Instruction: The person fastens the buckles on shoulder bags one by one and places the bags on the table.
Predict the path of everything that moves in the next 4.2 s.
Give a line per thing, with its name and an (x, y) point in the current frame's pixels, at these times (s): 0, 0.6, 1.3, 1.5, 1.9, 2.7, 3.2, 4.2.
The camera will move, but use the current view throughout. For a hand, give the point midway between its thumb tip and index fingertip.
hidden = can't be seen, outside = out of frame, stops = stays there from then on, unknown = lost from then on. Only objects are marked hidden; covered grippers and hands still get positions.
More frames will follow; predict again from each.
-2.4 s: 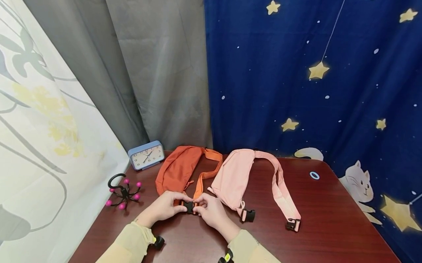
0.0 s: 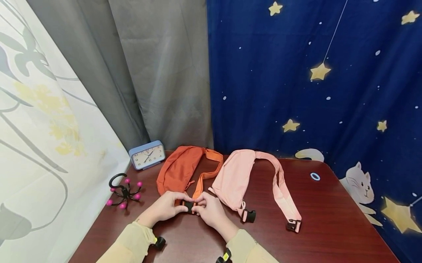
left hand: (188, 206) (191, 205) (233, 205) (240, 207) (249, 209) (248, 214) stops
right hand: (190, 207) (192, 206) (255, 205) (270, 208) (293, 219) (282, 217) (267, 210) (256, 212)

